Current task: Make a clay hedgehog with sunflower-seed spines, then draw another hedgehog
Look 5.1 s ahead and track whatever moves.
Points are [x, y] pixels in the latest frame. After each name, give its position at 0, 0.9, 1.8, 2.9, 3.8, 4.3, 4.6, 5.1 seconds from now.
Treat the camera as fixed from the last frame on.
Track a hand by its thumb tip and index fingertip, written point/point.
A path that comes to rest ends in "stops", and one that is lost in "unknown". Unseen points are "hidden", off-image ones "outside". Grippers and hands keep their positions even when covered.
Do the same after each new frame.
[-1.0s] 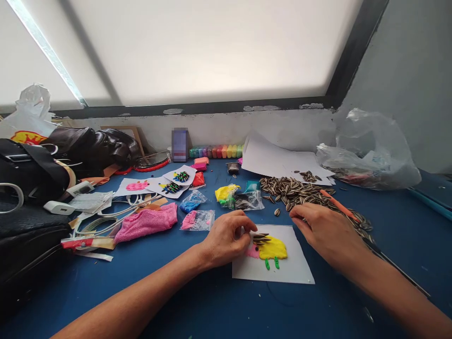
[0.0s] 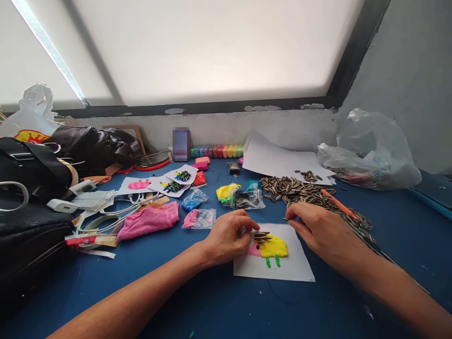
striped sunflower seed: [285, 218] [266, 237] [262, 238] hidden hidden hidden hidden hidden
left hand: [246, 234]/[260, 232] [250, 233]/[260, 233] [252, 232]/[261, 235] [248, 233]/[260, 233] [248, 234]/[261, 233] [255, 221]/[262, 222] [281, 244]/[272, 256] [273, 232]/[270, 245]
right hand: [293, 219]/[290, 225] [276, 239]/[274, 247] [274, 238]/[276, 251] [298, 211]/[292, 218] [277, 237]/[268, 241] [276, 231]/[279, 230] [268, 248]/[267, 241] [273, 236]/[267, 241]

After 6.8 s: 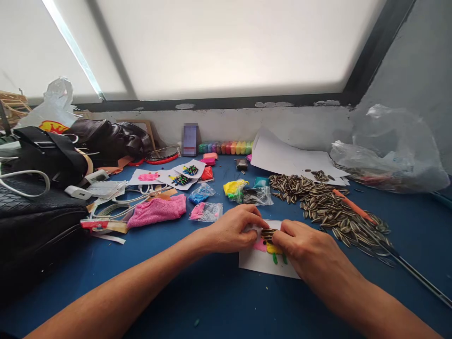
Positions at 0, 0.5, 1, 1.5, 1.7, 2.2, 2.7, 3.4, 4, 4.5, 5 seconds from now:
striped sunflower seed: hidden hidden hidden hidden [303, 208] [291, 225] [281, 239] [274, 245] [271, 244] [269, 244] [273, 245]
right hand: [288, 243]/[283, 255] [289, 238]/[285, 246] [312, 217]/[305, 219] [308, 211]/[305, 217] [308, 211]/[298, 208] [290, 226]/[288, 236] [286, 239]/[280, 246] [281, 245]/[279, 253] [275, 242]/[276, 252] [280, 245]/[279, 257] [282, 237]/[283, 246]

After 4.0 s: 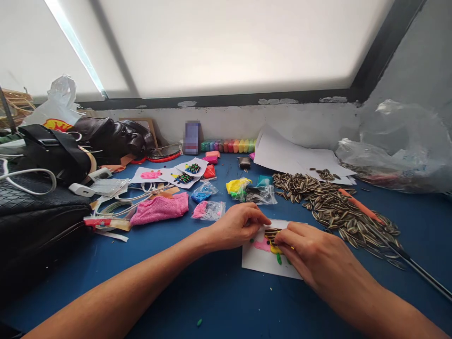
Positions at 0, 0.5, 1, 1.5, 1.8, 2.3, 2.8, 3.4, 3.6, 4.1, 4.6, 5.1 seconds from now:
striped sunflower seed: hidden hidden hidden hidden [315, 216] [298, 221] [297, 222] [288, 231] [287, 230] [297, 227] [292, 228] [286, 231]
right hand: [280, 242]/[280, 253] [285, 246]/[284, 257] [287, 238]/[288, 247] [322, 220]/[322, 227] [321, 215]/[322, 225] [303, 217]/[291, 220] [300, 220]/[289, 227] [297, 227]/[289, 237] [296, 227]/[288, 236] [303, 223]/[293, 228] [296, 225]/[292, 235] [293, 227]/[288, 236]

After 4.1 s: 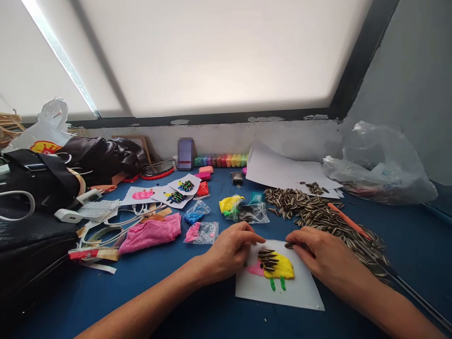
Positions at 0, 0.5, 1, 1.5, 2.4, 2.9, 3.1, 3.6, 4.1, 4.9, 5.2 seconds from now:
striped sunflower seed: [289, 246] [283, 248] [278, 252] [276, 252] [273, 252] [274, 252] [274, 251] [270, 245] [265, 244] [274, 238] [272, 246]
right hand: [294, 242]/[285, 246] [287, 244]/[284, 255] [284, 247]/[280, 256] [282, 247]/[278, 258] [279, 249]/[277, 260] [281, 248]/[277, 258] [281, 248]/[277, 258] [274, 239]/[269, 247] [270, 241]/[266, 244] [279, 237]/[275, 244] [276, 242]/[270, 249]

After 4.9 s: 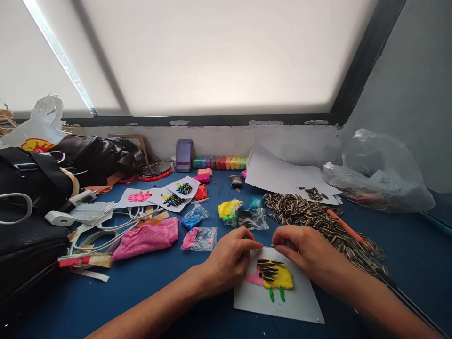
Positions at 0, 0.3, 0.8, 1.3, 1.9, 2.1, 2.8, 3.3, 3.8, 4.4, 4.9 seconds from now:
striped sunflower seed: [273, 246] [271, 255] [267, 258] [267, 258] [267, 259] [266, 259] [266, 259] hidden hidden hidden hidden
striped sunflower seed: hidden hidden hidden hidden hidden hidden hidden hidden [300, 236] [300, 239] [289, 267]
left hand: [245, 252]/[265, 249] [243, 254]/[266, 249] [242, 256]/[266, 255] [241, 256]/[267, 257] [241, 256]/[267, 258] [241, 256]/[267, 258] [241, 256]/[267, 258] [243, 256]/[266, 257] [245, 252]/[264, 250] stops
right hand: [278, 245]/[274, 252] [275, 250]/[269, 257] [274, 254]/[268, 261] [274, 253]/[266, 260] [274, 254]/[267, 262] [272, 253]/[268, 263] [274, 253]/[268, 262] [294, 232]/[289, 241] [308, 239]/[300, 243] [302, 239]/[297, 244] [298, 265]/[294, 275]

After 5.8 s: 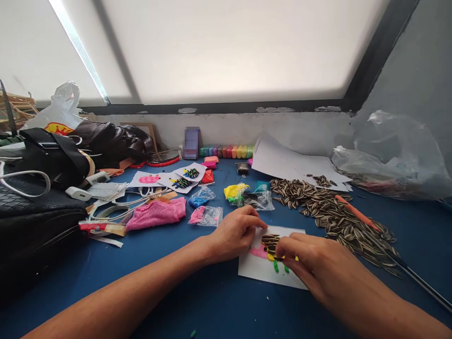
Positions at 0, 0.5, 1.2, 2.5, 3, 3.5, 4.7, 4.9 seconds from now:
striped sunflower seed: hidden hidden hidden hidden hidden [303, 212] [291, 244] [289, 243]
right hand: [288, 256]/[283, 268] [284, 253]/[284, 270] [284, 253]/[287, 270] [323, 217]/[323, 227] [314, 217]/[305, 216] [308, 211]/[307, 219] [302, 241]/[294, 251] [299, 240]/[293, 250]

